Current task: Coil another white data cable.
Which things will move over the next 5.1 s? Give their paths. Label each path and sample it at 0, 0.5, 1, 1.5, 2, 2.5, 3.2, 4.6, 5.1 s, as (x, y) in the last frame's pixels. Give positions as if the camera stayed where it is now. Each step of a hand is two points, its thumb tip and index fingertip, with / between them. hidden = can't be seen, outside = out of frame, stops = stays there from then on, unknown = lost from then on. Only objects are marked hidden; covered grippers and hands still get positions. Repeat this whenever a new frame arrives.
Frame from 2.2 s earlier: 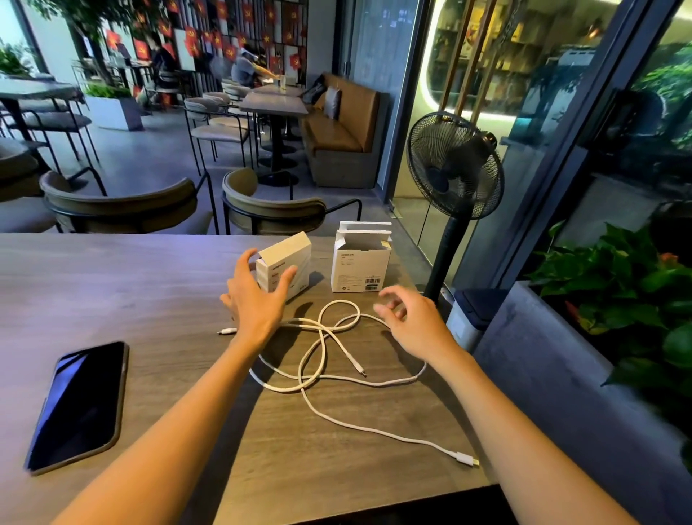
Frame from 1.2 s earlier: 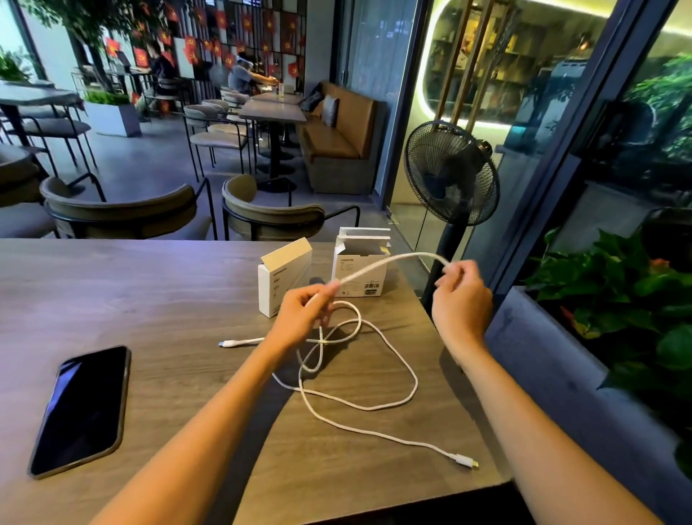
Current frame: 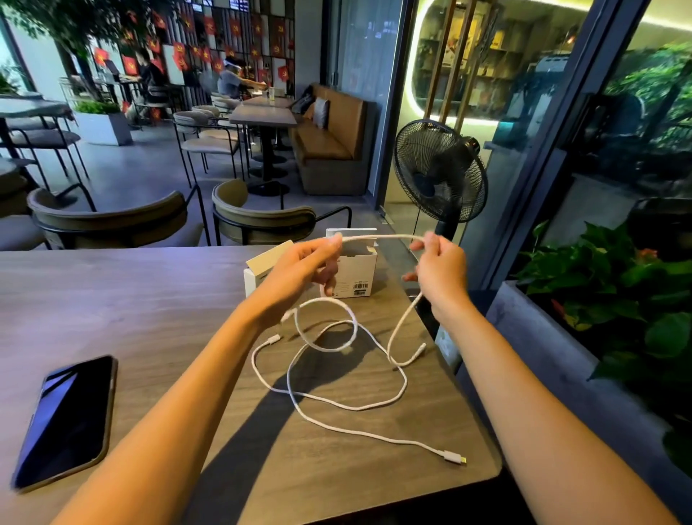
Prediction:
white data cable: (365, 238) (392, 225) (378, 335) (374, 338) (379, 330) (372, 357) (338, 357) (329, 268) (309, 240)
left hand: (339, 237)/(337, 269) (325, 239)/(324, 270) (334, 240)/(334, 271) (337, 237)/(345, 268) (328, 261)/(330, 294) (327, 264)/(338, 275) (306, 233)/(321, 248) (328, 248)/(334, 274) (285, 209)/(303, 234)
right hand: (427, 234)/(407, 247) (417, 231)/(404, 241) (385, 225)/(371, 222) (346, 259)/(341, 256) (406, 252)/(391, 258) (322, 282)/(324, 299) (325, 293)/(321, 319) (322, 257)/(325, 278) (335, 281)/(322, 297)

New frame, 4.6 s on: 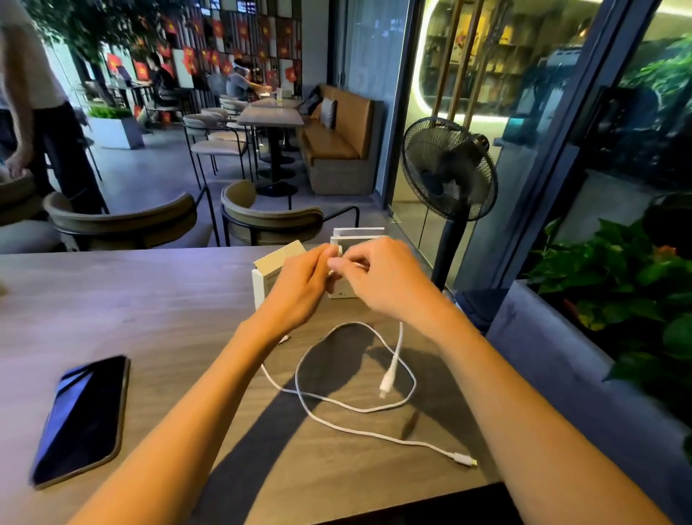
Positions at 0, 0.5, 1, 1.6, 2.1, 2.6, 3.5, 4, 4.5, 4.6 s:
white data cable: (335, 268) (315, 240) (332, 282) (352, 310) (363, 297) (370, 309) (357, 288) (348, 285) stops
left hand: (335, 248)/(341, 274) (291, 210)/(309, 234) (330, 237)/(341, 260) (344, 248)/(357, 303) (342, 246)/(358, 268) (376, 280)/(366, 266) (347, 257)/(343, 244) (326, 248)/(343, 252) (353, 263)/(359, 278) (341, 250)/(361, 278)
right hand: (328, 257)/(331, 278) (341, 281)/(329, 298) (333, 309)/(339, 302) (342, 280)/(351, 278) (355, 254)/(365, 256) (362, 267)/(354, 291) (360, 264)/(355, 260) (353, 258)/(350, 254) (351, 261)/(350, 261) (350, 260)/(350, 263)

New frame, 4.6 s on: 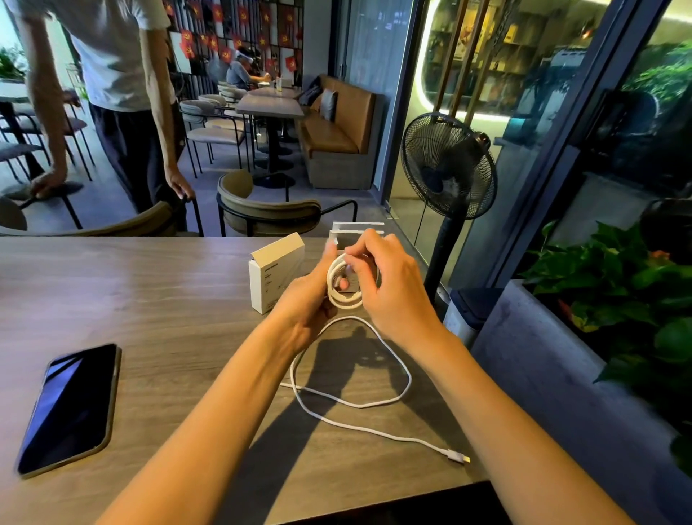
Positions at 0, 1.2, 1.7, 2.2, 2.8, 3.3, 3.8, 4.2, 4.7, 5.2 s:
white data cable: (345, 281) (366, 287) (369, 295) (368, 290) (364, 298) (361, 298) (361, 298) (362, 298) (364, 300) (368, 303)
left hand: (342, 244)/(362, 273) (350, 266)/(366, 280) (353, 266)/(370, 282) (365, 275)/(377, 266) (348, 270)/(363, 267) (362, 280)/(363, 277) (363, 282)/(365, 272) (361, 281)/(367, 269) (362, 281)/(370, 276) (364, 285)/(371, 277)
right hand: (352, 254)/(352, 258) (368, 262)/(376, 270) (355, 282)/(364, 270) (384, 261)/(395, 259) (377, 277)/(356, 297) (370, 277)/(346, 290) (369, 278)/(346, 294) (369, 283)/(347, 294) (370, 286)/(356, 288) (365, 309)/(361, 296)

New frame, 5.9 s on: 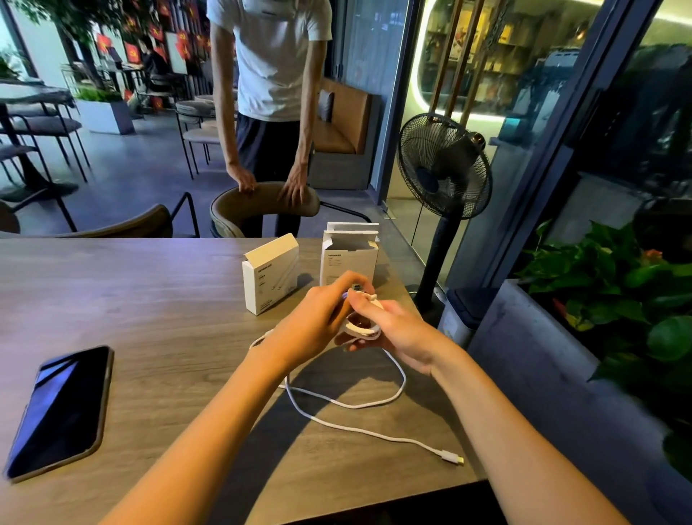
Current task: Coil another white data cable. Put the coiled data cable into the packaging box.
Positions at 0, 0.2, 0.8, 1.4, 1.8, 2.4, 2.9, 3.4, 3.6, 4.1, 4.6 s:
white data cable: (362, 319) (356, 312) (364, 274) (379, 257) (381, 256) (386, 253) (379, 278) hidden hidden hidden hidden
white packaging box: (349, 260) (349, 260) (349, 260) (349, 260) (364, 263) (386, 299) (382, 301) (378, 299) (380, 300) (383, 304) (377, 309)
left hand: (365, 302)/(370, 287) (362, 297)/(367, 282) (338, 279)/(346, 259) (343, 267)/(337, 240) (351, 274)/(345, 252) (356, 294)/(368, 260) (355, 301)/(359, 271) (347, 298)/(358, 280) (351, 295)/(358, 273) (352, 285)/(352, 267) (357, 293)/(356, 284)
right hand: (349, 295)/(334, 313) (351, 300)/(338, 302) (377, 275)/(373, 271) (392, 258)/(388, 256) (394, 258)/(392, 255) (395, 264)/(401, 255) (390, 279)/(386, 265) (401, 288)/(409, 280) (403, 286)/(408, 291) (398, 293)/(417, 289) (395, 291)/(402, 290)

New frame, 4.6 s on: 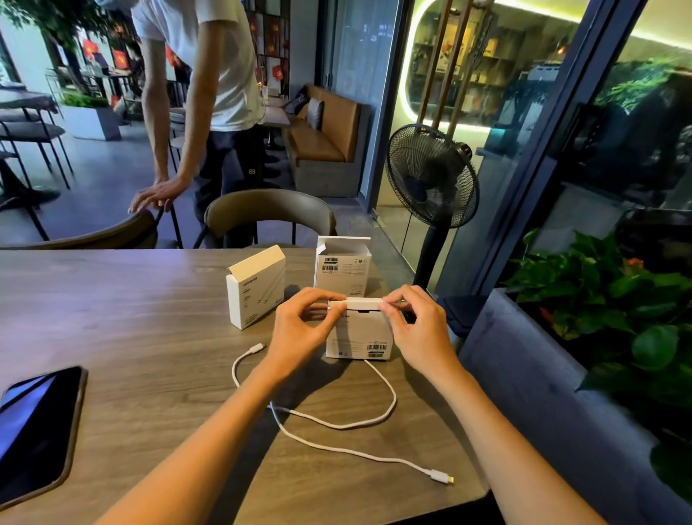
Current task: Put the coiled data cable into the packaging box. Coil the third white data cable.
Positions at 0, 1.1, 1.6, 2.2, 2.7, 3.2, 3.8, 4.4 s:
white data cable: (335, 427) (335, 427) (339, 410) (352, 357) (372, 390) (356, 388) (401, 373) (356, 357)
white packaging box: (359, 330) (286, 293) (269, 299) stops
left hand: (344, 307)/(342, 297) (287, 296)/(274, 281) (315, 308)/(302, 284) (324, 323)/(330, 343) (358, 333)/(345, 366) (333, 382)/(337, 379) (342, 290)/(340, 317) (318, 260)/(339, 256)
right hand: (382, 304)/(390, 303) (376, 308)/(377, 298) (370, 332)/(370, 338) (431, 277)/(424, 290) (377, 334)/(386, 325) (348, 343)/(349, 338) (377, 304)/(366, 311) (334, 368)/(333, 352)

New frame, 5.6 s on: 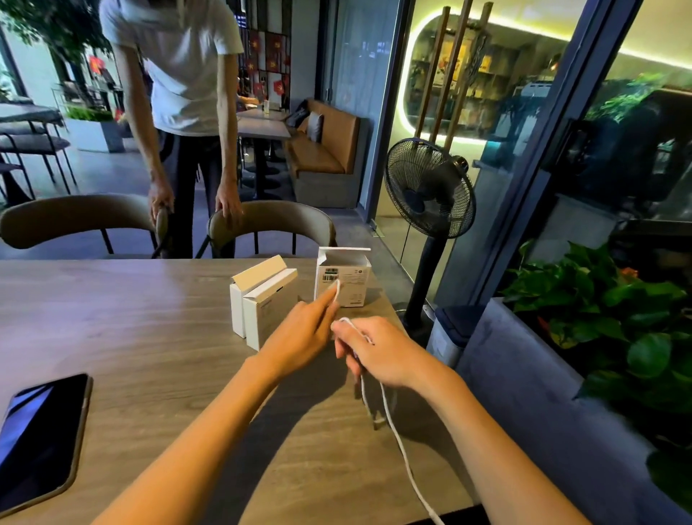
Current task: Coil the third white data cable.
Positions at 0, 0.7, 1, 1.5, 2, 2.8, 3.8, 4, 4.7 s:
white data cable: (378, 384) (344, 397) (377, 408) (338, 397) (398, 348) (339, 306) (320, 322) (334, 302) (347, 328)
left hand: (338, 304)/(348, 287) (337, 287)/(341, 299) (343, 307)/(333, 337) (313, 269)/(333, 278) (344, 310)/(336, 343) (297, 278)/(302, 297) (317, 266)/(330, 287) (344, 304)/(340, 322) (344, 304)/(314, 326)
right hand: (334, 319)/(341, 355) (364, 288)/(339, 314) (369, 288)/(360, 313) (321, 350)/(319, 379) (341, 337)/(349, 342) (367, 352)/(367, 373) (315, 359)/(318, 382) (329, 344)/(334, 362) (367, 295)/(363, 300)

